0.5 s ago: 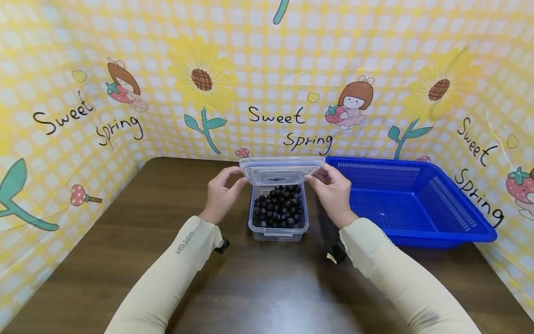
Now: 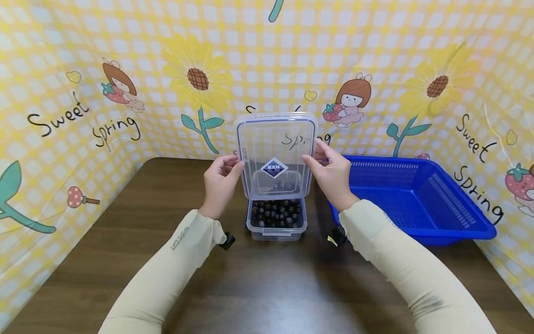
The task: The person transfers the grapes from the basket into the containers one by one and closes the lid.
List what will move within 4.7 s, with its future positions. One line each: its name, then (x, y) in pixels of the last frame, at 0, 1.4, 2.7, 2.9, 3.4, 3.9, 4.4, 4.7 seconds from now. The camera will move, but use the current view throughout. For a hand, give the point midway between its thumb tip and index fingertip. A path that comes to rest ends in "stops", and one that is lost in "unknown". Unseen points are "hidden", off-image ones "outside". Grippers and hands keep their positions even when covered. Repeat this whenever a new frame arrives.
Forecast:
clear plastic lid with diamond label: (275, 158) (276, 182) (276, 193) stops
left hand: (234, 162) (247, 179) (248, 189) (248, 190) stops
right hand: (299, 148) (292, 170) (289, 182) stops

